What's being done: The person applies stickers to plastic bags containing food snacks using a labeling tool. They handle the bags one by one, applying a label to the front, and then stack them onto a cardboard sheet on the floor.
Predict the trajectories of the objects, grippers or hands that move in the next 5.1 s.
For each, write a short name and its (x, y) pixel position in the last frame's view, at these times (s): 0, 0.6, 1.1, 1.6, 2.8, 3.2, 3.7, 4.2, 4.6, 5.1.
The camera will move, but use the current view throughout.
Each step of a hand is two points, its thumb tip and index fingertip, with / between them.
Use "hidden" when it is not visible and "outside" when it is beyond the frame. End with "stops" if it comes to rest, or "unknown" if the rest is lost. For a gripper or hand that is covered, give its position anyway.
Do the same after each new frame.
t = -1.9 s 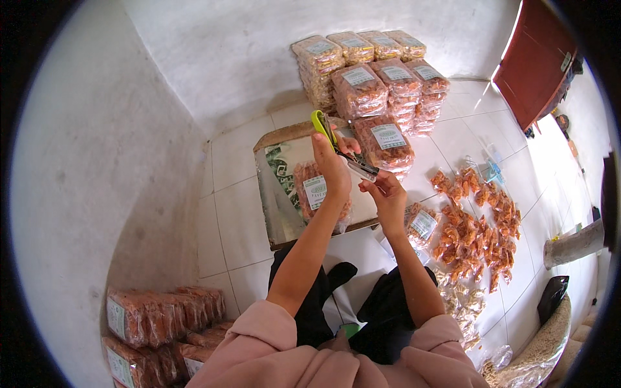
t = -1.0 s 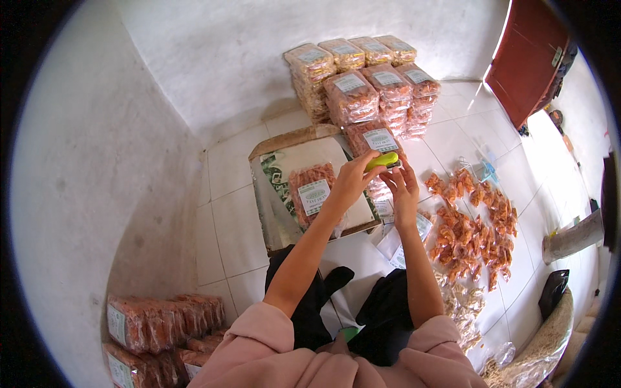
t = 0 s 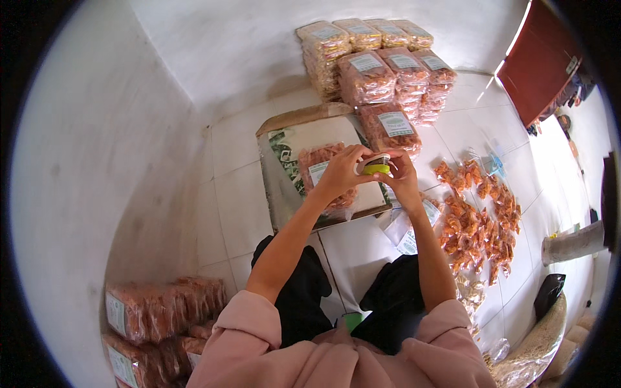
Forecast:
yellow-green stapler: (376, 167) (365, 165) (398, 192) hidden (374, 197) stops
left hand: (378, 179)/(370, 157) (365, 174)/(363, 150) (394, 195)/(397, 178) (374, 192)/(373, 190) (337, 218)/(339, 209) (341, 196)/(335, 182) (326, 159)/(317, 145) (328, 152)/(318, 152) (323, 156)/(307, 147) (325, 165)/(319, 152)
right hand: (374, 175)/(386, 154) (362, 176)/(375, 148) (388, 192)/(405, 186) (372, 196)/(379, 186) (355, 215)/(360, 213) (355, 189)/(357, 187) (357, 136)/(359, 129) (349, 147)/(354, 139) (348, 157)/(352, 148) (350, 160)/(346, 147)

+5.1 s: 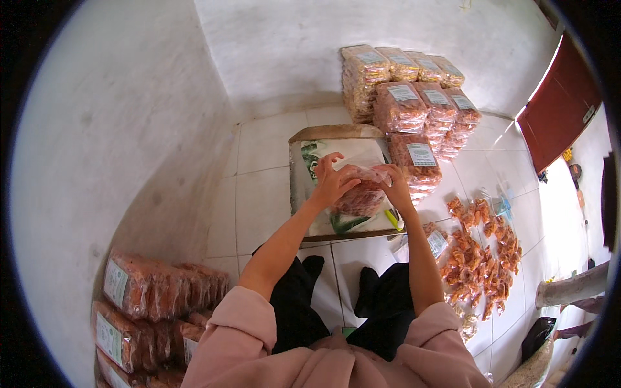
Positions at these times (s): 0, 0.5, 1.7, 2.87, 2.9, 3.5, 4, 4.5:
left hand: (356, 181)/(352, 168) (363, 184)/(366, 174) (366, 163)/(364, 162) (365, 165)/(361, 166) (365, 166)/(361, 166) (361, 157)/(357, 162) (360, 162)/(354, 166) (355, 173)/(349, 165)
right hand: (378, 180)/(377, 168) (384, 184)/(375, 166) (383, 152)/(391, 134) (377, 151)/(377, 159) (378, 151)/(377, 159) (385, 170)/(397, 158) (351, 175)/(362, 158) (374, 165)/(370, 162)

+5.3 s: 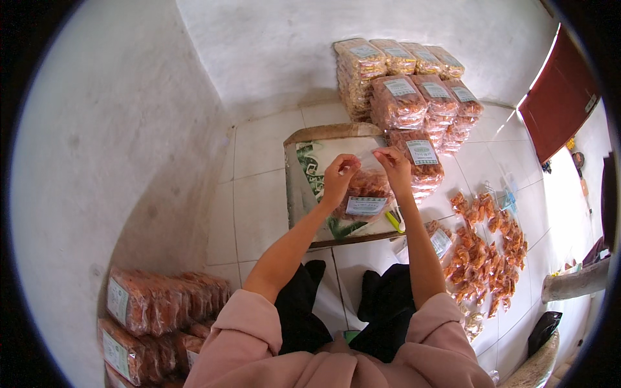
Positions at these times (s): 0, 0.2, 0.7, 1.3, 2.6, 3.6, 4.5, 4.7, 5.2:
right hand: (376, 156)/(377, 148) (382, 165)/(385, 146) (372, 155)/(369, 149) (372, 166)/(378, 154) (392, 155)/(395, 142) (379, 173)/(381, 156) (366, 168)/(371, 161) (383, 171)/(385, 163) (366, 173)/(370, 170)

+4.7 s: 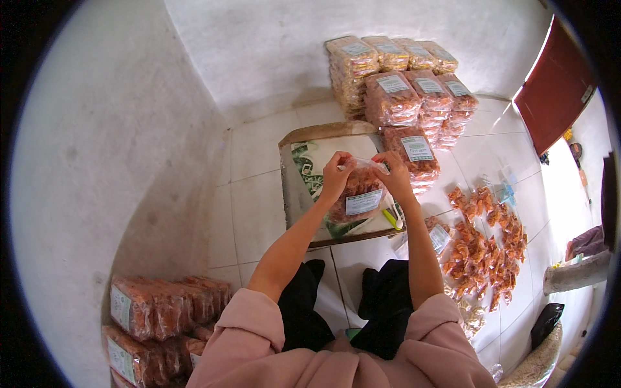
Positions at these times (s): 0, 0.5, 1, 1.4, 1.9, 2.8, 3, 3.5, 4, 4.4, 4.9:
right hand: (377, 169)/(379, 160) (360, 172)/(363, 168) (360, 168)/(361, 165) (381, 156)/(380, 147) (363, 165)/(361, 161) (368, 165)/(369, 155) (369, 154)/(370, 153) (382, 154)/(382, 149) (360, 171)/(361, 166) (361, 170)/(365, 158) (358, 158)/(357, 150)

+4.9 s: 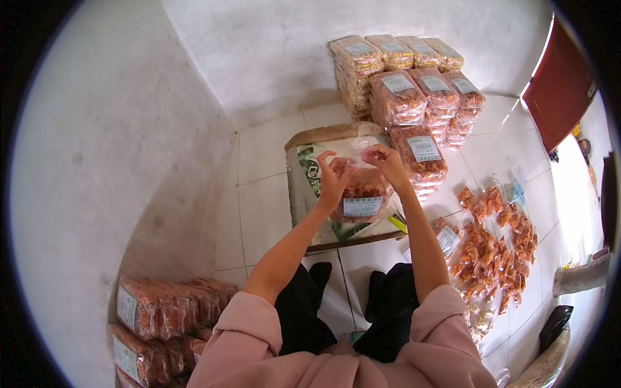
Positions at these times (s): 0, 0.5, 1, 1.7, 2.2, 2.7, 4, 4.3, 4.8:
right hand: (363, 160)/(363, 152) (376, 173)/(379, 156) (371, 167)/(373, 162) (355, 173)/(357, 170) (371, 170)/(367, 157) (361, 168)/(362, 161) (367, 173)/(369, 165) stops

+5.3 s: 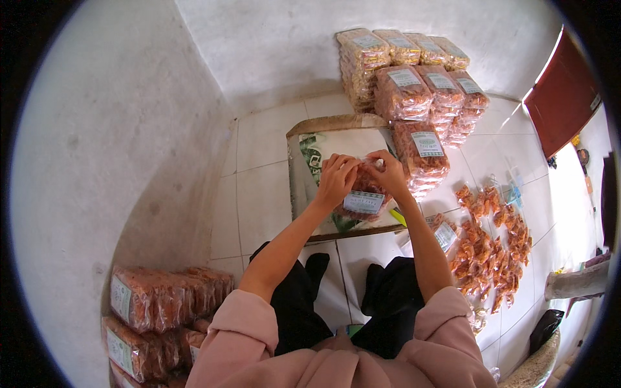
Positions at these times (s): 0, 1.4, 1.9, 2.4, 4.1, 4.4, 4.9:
labeled clear bag of orange snacks: (365, 194) (365, 195) (364, 195) (364, 195) (361, 194) (365, 194) (346, 189)
left hand: (355, 170)/(359, 163) (357, 166)/(357, 166) (358, 164)/(355, 160) (359, 165)/(357, 163) (355, 166)/(351, 161) (346, 158)/(340, 149) (342, 199)/(334, 197)
right hand: (368, 166)/(370, 157) (367, 163)/(368, 157) (371, 161)/(370, 156) (369, 158)/(368, 154) (361, 165)/(361, 160) (383, 157)/(386, 157) (374, 210)/(374, 208)

